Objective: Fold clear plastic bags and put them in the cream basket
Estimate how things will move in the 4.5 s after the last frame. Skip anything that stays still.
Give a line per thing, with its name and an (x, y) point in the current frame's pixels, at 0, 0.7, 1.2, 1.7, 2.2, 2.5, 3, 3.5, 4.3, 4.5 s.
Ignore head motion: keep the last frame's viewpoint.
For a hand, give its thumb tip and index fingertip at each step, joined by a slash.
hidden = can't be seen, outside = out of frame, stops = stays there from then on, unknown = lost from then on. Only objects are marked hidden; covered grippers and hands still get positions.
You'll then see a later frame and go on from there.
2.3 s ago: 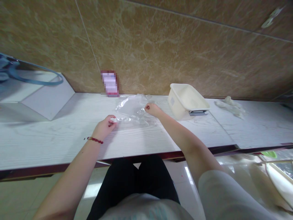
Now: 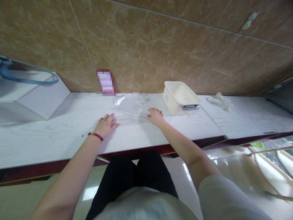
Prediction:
right hand: (148, 116)/(148, 110) (146, 115)/(145, 114) (146, 114)/(145, 112) (145, 113)/(144, 112) (148, 110)/(145, 110) (152, 111)/(149, 112) (120, 121)/(119, 114) (133, 117)/(136, 109) (139, 106)/(141, 103) (137, 109)/(140, 105)

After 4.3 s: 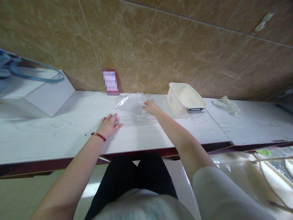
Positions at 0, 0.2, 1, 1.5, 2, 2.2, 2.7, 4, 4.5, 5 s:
left hand: (121, 124)/(118, 117) (121, 124)/(118, 116) (121, 124)/(118, 117) (120, 123)/(118, 117) (127, 116)/(129, 113) (128, 116)/(130, 116) (128, 115)/(129, 116) (138, 126)/(141, 119) (137, 127)/(138, 120) (137, 127)/(138, 120)
right hand: (143, 107)/(145, 104) (140, 110)/(143, 105) (143, 112)/(142, 111) (144, 119)/(141, 119) (143, 117)/(141, 116) (143, 120)/(141, 120) (149, 122)/(144, 121) (154, 119)/(151, 119) (143, 110)/(144, 112) (141, 112)/(141, 113)

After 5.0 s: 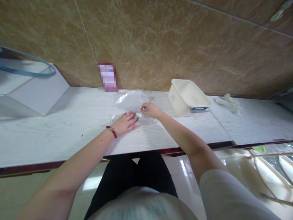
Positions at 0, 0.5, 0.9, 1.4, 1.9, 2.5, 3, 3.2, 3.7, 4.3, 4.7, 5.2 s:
clear plastic bag: (136, 118) (136, 118) (136, 119) (135, 120) (133, 119) (133, 119) (132, 119) (133, 118) (135, 120) (136, 117) (146, 117) (146, 113)
left hand: (137, 126)/(138, 119) (136, 124)/(135, 119) (136, 125)/(137, 119) (136, 124)/(136, 119) (119, 118)/(116, 118) (118, 116)/(116, 112) (118, 115)/(118, 112) (119, 116)/(120, 112) (118, 120)/(121, 119) (127, 114)/(127, 114) (144, 114)/(143, 113) (144, 112)/(143, 110)
right hand: (142, 111)/(141, 111) (144, 118)/(142, 118) (145, 120)/(144, 120) (136, 124)/(135, 116) (137, 126)/(136, 117) (138, 127)/(137, 117) (138, 126)/(137, 116) (138, 126)/(137, 116) (132, 130)/(137, 120) (128, 129)/(137, 120) (132, 121)/(140, 119) (143, 119)/(141, 121)

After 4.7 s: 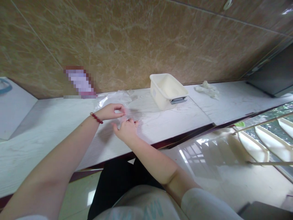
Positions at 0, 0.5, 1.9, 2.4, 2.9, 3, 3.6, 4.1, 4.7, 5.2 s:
clear plastic bag: (128, 117) (129, 113) (134, 115) (133, 114) (133, 114) (134, 115) stops
left hand: (125, 114)/(124, 114) (126, 113)/(126, 111) (133, 112)/(132, 108) (132, 111)/(132, 106) (133, 112)/(133, 107) (133, 113)/(133, 108) (134, 119)/(134, 107) (134, 124)/(136, 112) (135, 122)/(139, 116) (134, 123)/(138, 118)
right hand: (114, 124)/(124, 120) (126, 120)/(125, 123) (133, 127)/(138, 122) (136, 120)/(136, 122) (141, 119)/(138, 119) (144, 117)/(141, 117) (143, 114)/(145, 118) (144, 114)/(147, 117) (145, 114)/(147, 115) (140, 115)/(138, 110)

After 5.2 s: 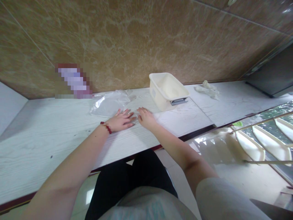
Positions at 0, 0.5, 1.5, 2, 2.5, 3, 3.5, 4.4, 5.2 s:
clear plastic bag: (134, 117) (132, 118) (129, 118) (130, 118) (132, 117) (131, 116) (123, 106) (119, 111) (120, 111)
left hand: (132, 125)/(136, 119) (131, 128)/(135, 121) (122, 115)/(121, 111) (124, 119)/(120, 112) (131, 118)/(128, 109) (130, 115)/(129, 109) (115, 100)/(115, 102) (117, 109)/(116, 108) (112, 109)/(113, 110)
right hand: (139, 116)/(137, 110) (134, 124)/(133, 114) unknown

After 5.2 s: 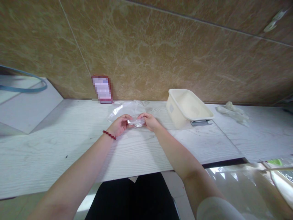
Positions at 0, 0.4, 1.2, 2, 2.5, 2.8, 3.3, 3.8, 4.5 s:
clear plastic bag: (136, 122) (137, 122) (133, 118) (135, 120) (134, 122) (135, 122) (134, 123) (136, 121) (150, 106)
left hand: (129, 118)/(130, 119) (134, 119)/(132, 122) (134, 119)/(130, 115) (134, 118)/(132, 114) (130, 116)/(130, 118) (129, 115)/(135, 118) (129, 117)/(131, 121) (136, 119)/(135, 119) (133, 117)/(131, 116)
right hand: (141, 119)/(139, 118) (143, 119)/(139, 119) (139, 114)/(139, 116) (141, 112)/(141, 118) (138, 114)/(136, 117) (140, 114)/(138, 116) (139, 114)/(137, 117) (142, 112)/(140, 116) (158, 103)/(158, 104)

